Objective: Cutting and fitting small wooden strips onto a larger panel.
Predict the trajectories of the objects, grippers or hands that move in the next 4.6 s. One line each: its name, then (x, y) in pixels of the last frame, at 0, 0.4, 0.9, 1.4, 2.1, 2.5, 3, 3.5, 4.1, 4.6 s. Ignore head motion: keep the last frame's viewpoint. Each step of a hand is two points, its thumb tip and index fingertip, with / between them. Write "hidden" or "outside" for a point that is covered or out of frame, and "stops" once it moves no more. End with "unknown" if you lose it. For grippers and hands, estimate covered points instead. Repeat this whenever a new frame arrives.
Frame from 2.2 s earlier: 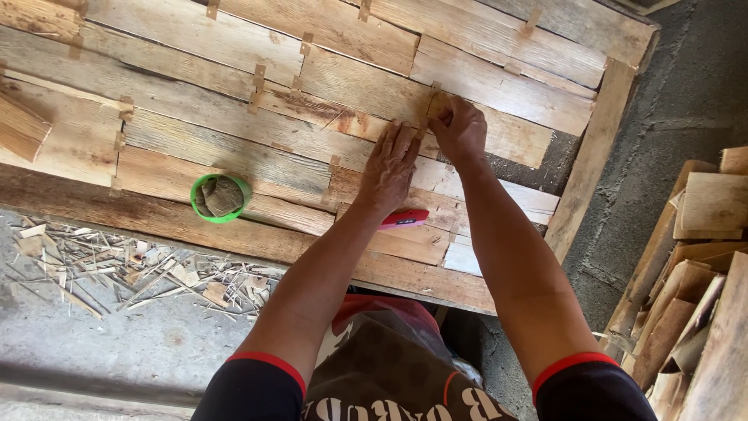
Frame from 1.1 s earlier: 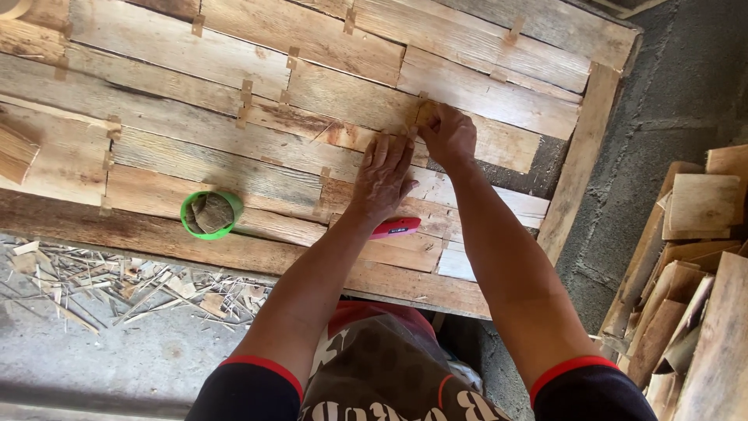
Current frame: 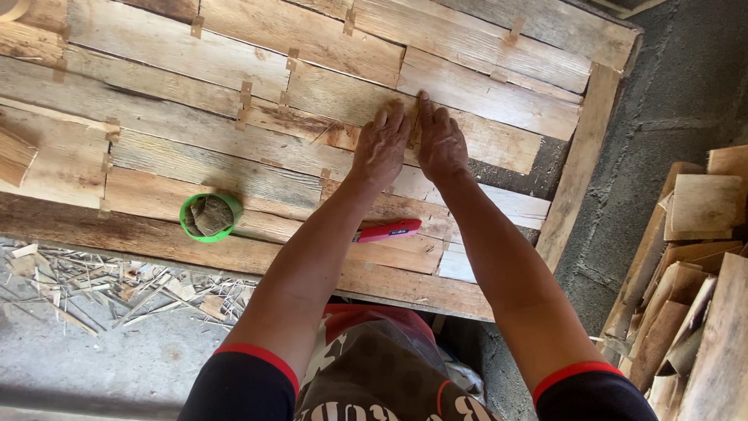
green cup with sponge: (209, 216) (209, 216) (209, 216) (209, 216) (209, 216) (209, 216) (209, 216) (209, 216) (231, 220) (224, 158)
red utility knife: (387, 230) (387, 230) (387, 230) (387, 230) (387, 230) (390, 232) (370, 240) (364, 249) (373, 249) (377, 246)
left hand: (390, 145)/(403, 110) (396, 131)/(404, 105) (400, 136)/(410, 100) (384, 136)/(397, 119) (347, 235)/(345, 232) (239, 306)/(251, 306) (209, 308)/(249, 319) (199, 281)/(193, 273) (249, 244)/(169, 200) (246, 194)/(133, 134)
right hand: (431, 137)/(427, 91) (438, 122)/(428, 88) (433, 122)/(426, 88) (413, 134)/(443, 86) (428, 152)/(448, 107) (414, 247)/(409, 217) (397, 247)/(388, 227) (377, 257)/(380, 245) (383, 262)/(391, 239) (386, 266)/(402, 243)

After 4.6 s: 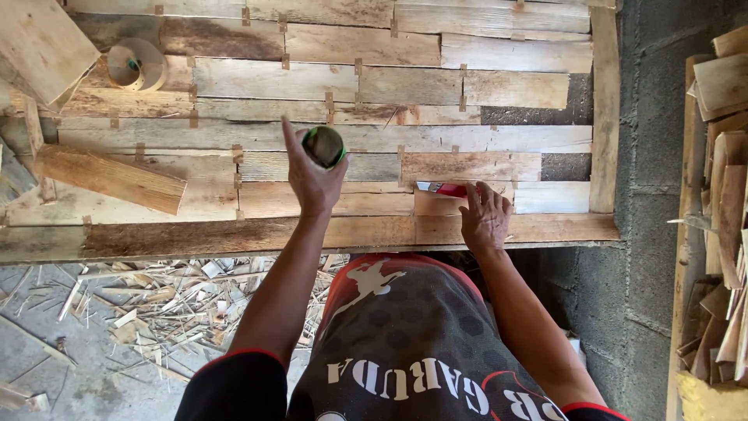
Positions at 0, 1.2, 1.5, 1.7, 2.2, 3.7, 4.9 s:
green cup with sponge: (323, 146) (362, 133) stops
red utility knife: (451, 189) (472, 177) stops
short brown tape strip: hidden hidden hidden hidden hidden (363, 175) (365, 146)
left hand: (352, 157)/(280, 120) (384, 194)/(344, 168) (414, 219)/(389, 187) (425, 222)/(400, 191) (425, 222)/(396, 192) (360, 175)/(365, 171) (346, 151)/(334, 136)
right hand: (462, 210)/(471, 183) (481, 219)/(483, 202) (494, 196)/(504, 171) (490, 194)/(495, 171) (491, 187)/(493, 169) (428, 177)/(421, 165) (374, 142)/(379, 131)

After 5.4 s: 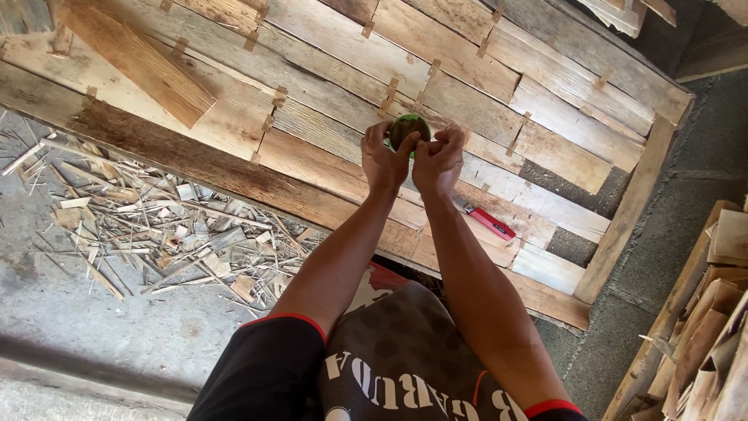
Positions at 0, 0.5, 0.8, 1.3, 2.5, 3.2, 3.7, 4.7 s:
short brown tape strip: (421, 141) (421, 145) (428, 140) (423, 138) (406, 146) (384, 197) (347, 183) (328, 167)
left hand: (418, 135)/(392, 126) (417, 134)/(394, 126) (407, 131)/(382, 123) (413, 135)/(398, 111) (392, 145)/(375, 131) (315, 192)/(319, 189) (318, 191)/(311, 170) (323, 187)/(311, 164)
right hand: (423, 141)/(439, 137) (428, 145)/(443, 147) (434, 142)/(450, 139) (434, 139)/(447, 126) (418, 138)/(417, 133) (380, 198)/(383, 196) (346, 184)/(349, 183) (333, 166)/(335, 169)

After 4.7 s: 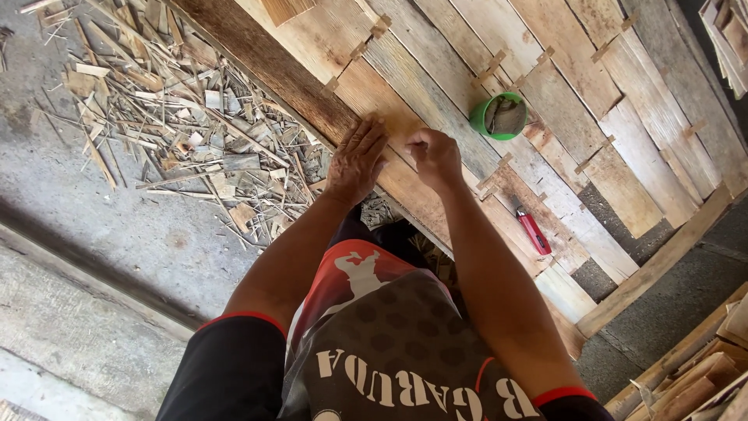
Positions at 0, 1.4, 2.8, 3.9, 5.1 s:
right hand: (409, 145)/(408, 149) (398, 156)/(406, 150) (400, 159)/(414, 146) (397, 154)/(410, 144) (398, 149)/(412, 140)

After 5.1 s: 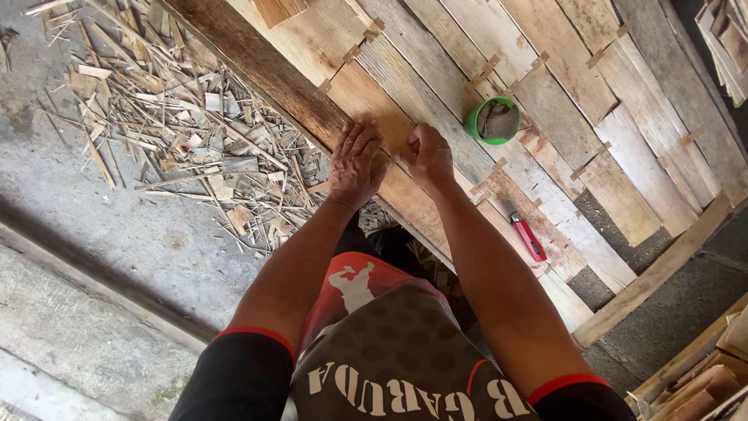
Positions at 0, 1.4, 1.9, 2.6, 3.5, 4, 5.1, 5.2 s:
red utility knife: (525, 233) (525, 233) (525, 233) (525, 233) (515, 240) (503, 248) (551, 301) (551, 301)
left hand: (391, 161)/(380, 137) (386, 161)/(379, 135) (386, 160)/(379, 133) (378, 171)/(383, 138) (335, 241)/(321, 205) (357, 244)/(341, 216) (448, 271)/(416, 261) (482, 272)/(461, 259)
right hand: (396, 152)/(410, 142) (398, 155)/(411, 145) (405, 150)/(411, 144) (402, 203)/(420, 167) (500, 256)/(527, 248) (492, 256)/(508, 251) (542, 299)/(531, 281) (545, 297)/(533, 282)

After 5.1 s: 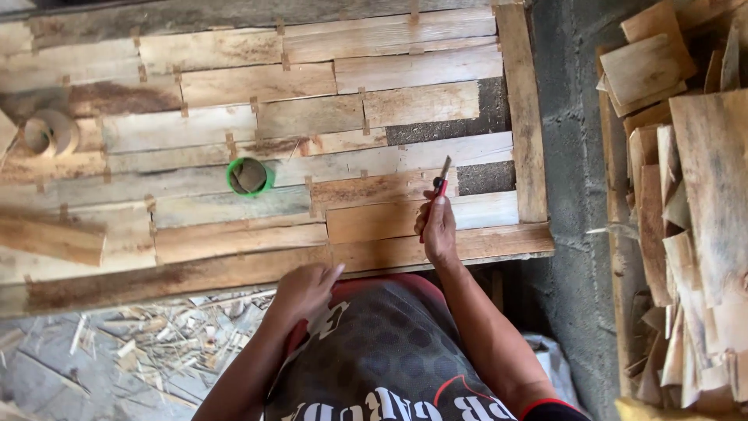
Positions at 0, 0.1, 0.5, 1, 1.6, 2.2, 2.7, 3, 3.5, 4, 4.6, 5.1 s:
red utility knife: (438, 194) (443, 193) (452, 164) (440, 137) (440, 120) (440, 123) (440, 108) (436, 106) (429, 109) (417, 111) (405, 113) (395, 114)
left hand: (340, 268)/(321, 284) (357, 243)/(338, 251) (402, 130)/(399, 132) (407, 106)/(426, 116) (412, 115)/(423, 114) (400, 107)/(419, 115) (397, 107)/(419, 115) (403, 108)/(418, 115) (401, 106)/(417, 117) (407, 110)/(416, 118) (415, 112)/(424, 109) (404, 107)/(421, 118)
right hand: (440, 198)/(424, 194) (442, 194)/(431, 190) (440, 178)/(470, 163) (424, 159)/(456, 135) (423, 137)/(456, 125) (436, 125)/(449, 128) (430, 126)/(444, 113) (427, 124)/(442, 111) (418, 129)/(439, 116) (408, 130)/(426, 118) (394, 131)/(417, 121) (387, 129)/(407, 121)

